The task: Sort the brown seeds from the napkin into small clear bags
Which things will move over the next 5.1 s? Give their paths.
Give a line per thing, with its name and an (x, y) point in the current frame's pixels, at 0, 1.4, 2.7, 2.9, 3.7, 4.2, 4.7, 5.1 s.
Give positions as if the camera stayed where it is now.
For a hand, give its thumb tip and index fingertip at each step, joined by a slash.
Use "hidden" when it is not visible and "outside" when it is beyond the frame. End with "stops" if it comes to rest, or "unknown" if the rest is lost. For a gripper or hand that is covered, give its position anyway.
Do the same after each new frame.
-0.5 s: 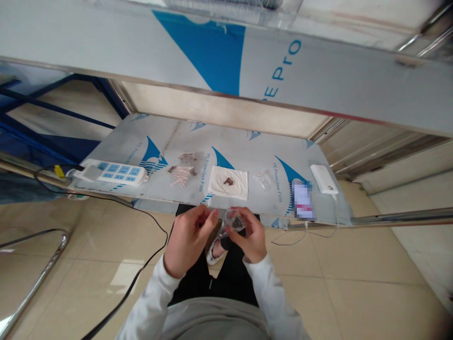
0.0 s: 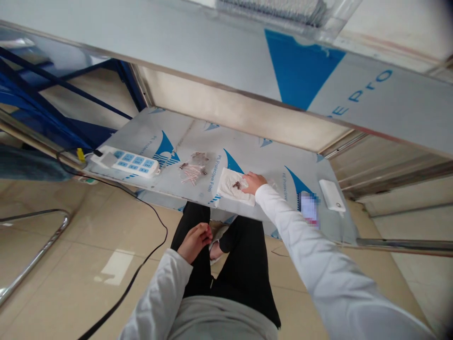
small clear plastic bag: hidden hidden (224, 195) (229, 205) (245, 216) (245, 226) (243, 223) (247, 184)
left hand: (208, 226)/(207, 230) (189, 183)/(190, 180) (226, 195)/(223, 195) (234, 207)/(230, 207) (240, 217)/(237, 222) (244, 223)/(240, 227) (238, 218)/(233, 221) (211, 216)/(210, 217)
right hand: (243, 191)/(243, 181) (269, 189)/(271, 182) (229, 195)/(225, 191) (234, 209)/(230, 206) (257, 218)/(255, 211) (239, 247)/(242, 206) (242, 232)/(243, 216) (245, 190)/(247, 183)

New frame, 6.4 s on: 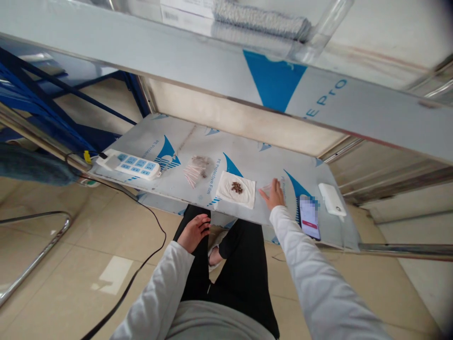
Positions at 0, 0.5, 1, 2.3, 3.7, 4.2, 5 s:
small clear plastic bag: hidden hidden hidden (233, 211) (241, 224) (243, 215) (243, 187)
left hand: (203, 218)/(205, 216) (195, 184)/(195, 183) (199, 172)/(200, 172) (233, 220)/(233, 221) (233, 216)/(233, 217) (247, 221)/(247, 224) (209, 204)/(213, 204)
right hand: (261, 190)/(274, 181) (268, 192)/(270, 184) (271, 214)/(270, 207) (235, 219)/(232, 215) (235, 229)/(237, 212) (236, 220)/(240, 206) (243, 194)/(244, 185)

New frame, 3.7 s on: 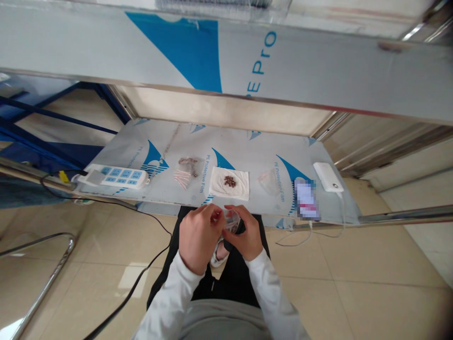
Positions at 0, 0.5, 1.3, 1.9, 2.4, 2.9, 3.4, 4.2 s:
small clear plastic bag: (231, 221) (231, 212) (235, 180) (230, 178) (261, 182) hidden hidden hidden
small clear plastic bag: hidden hidden hidden hidden hidden (184, 176) (222, 207) (223, 220)
left hand: (221, 214)/(221, 215) (235, 217)/(236, 220) (195, 206)/(201, 205) (195, 208)/(199, 208) (180, 180)/(183, 170) (183, 172)/(185, 174) (224, 209)/(225, 209) (215, 218)/(214, 222)
right hand: (225, 227)/(225, 209) (225, 217)/(228, 203) (236, 188)/(237, 178) (236, 183)/(231, 175) (256, 182)/(269, 171) (262, 182)/(271, 173) (225, 205)/(221, 207) (229, 223)/(223, 208)

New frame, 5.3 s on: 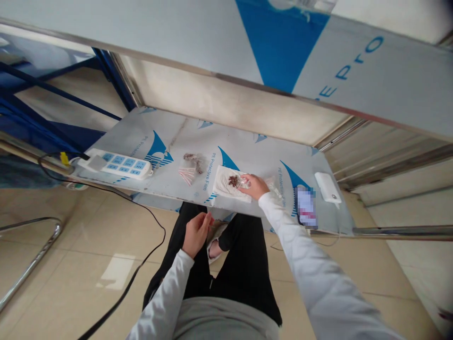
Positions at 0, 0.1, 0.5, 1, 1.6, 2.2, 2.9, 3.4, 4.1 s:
small clear plastic bag: (244, 181) (243, 180) (239, 177) (266, 177) hidden hidden hidden hidden hidden
small clear plastic bag: hidden hidden hidden hidden hidden (192, 169) (222, 218) (231, 221) (244, 214)
left hand: (211, 214)/(212, 224) (212, 219)/(214, 229) (211, 220)/(212, 229) (203, 208)/(205, 214) (190, 175)/(191, 176) (191, 168)/(190, 169) (220, 212)/(219, 214) (228, 216)/(227, 217) (222, 209)/(221, 208)
right hand: (239, 189)/(241, 178) (241, 186)/(241, 176) (241, 182)/(238, 176) (260, 181)/(267, 169) (266, 190)/(269, 182) (265, 182)/(269, 175) (227, 211)/(226, 220) (230, 234)/(233, 206) (237, 214)/(241, 199)

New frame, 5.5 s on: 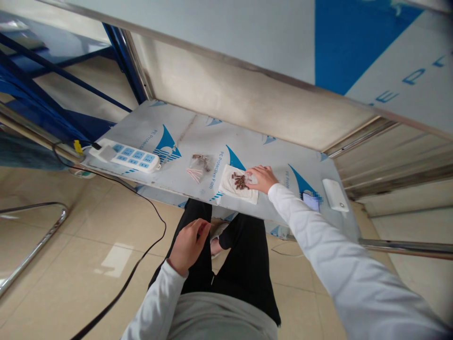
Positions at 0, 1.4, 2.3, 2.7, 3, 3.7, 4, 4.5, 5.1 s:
small clear plastic bag: hidden hidden (208, 168) (233, 212) (236, 218) (239, 230) (239, 233) (256, 191) (246, 178)
left hand: (209, 225)/(210, 230) (203, 174)/(201, 170) (208, 167)/(205, 171) (233, 218)/(229, 214) (238, 222)/(232, 219) (238, 226)/(237, 225) (238, 222)/(238, 222) (219, 211)/(219, 209) (204, 211)/(205, 211)
right hand: (248, 184)/(247, 174) (270, 191)/(275, 183) (247, 198)/(244, 191) (237, 222)/(236, 210) (239, 229)/(235, 225) (244, 233)/(243, 212) (229, 249)/(239, 216) (246, 196)/(251, 186) (248, 185)/(244, 177)

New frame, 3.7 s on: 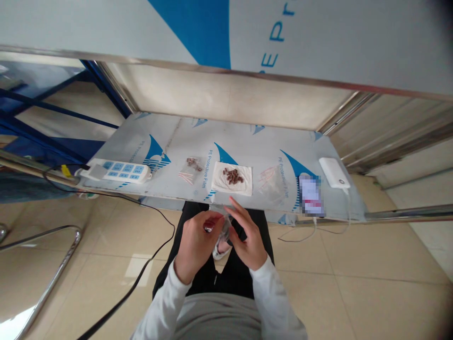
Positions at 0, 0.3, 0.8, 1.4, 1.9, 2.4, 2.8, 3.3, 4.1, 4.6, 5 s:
small clear plastic bag: (225, 225) (226, 227) (243, 183) (236, 172) (257, 173) (272, 176) hidden hidden hidden hidden hidden
small clear plastic bag: hidden hidden hidden hidden hidden (188, 180) (198, 174) (201, 178) (228, 209) (235, 211) (231, 218)
left hand: (223, 221)/(225, 220) (222, 217)/(225, 216) (203, 209)/(205, 207) (194, 212)/(197, 211) (187, 178)/(190, 171) (184, 177)/(186, 177) (194, 176)/(190, 178) (197, 174)/(192, 183) (230, 207)/(228, 209) (230, 213)/(226, 221) (226, 212)/(224, 220)
right hand: (231, 227)/(227, 206) (217, 244)/(224, 210) (234, 190)/(238, 179) (239, 178)/(234, 171) (251, 178)/(254, 165) (269, 178)/(283, 166) (249, 190)/(248, 184) (221, 190)/(217, 188) (231, 210)/(225, 211) (243, 208)/(243, 214) (228, 231)/(229, 205)

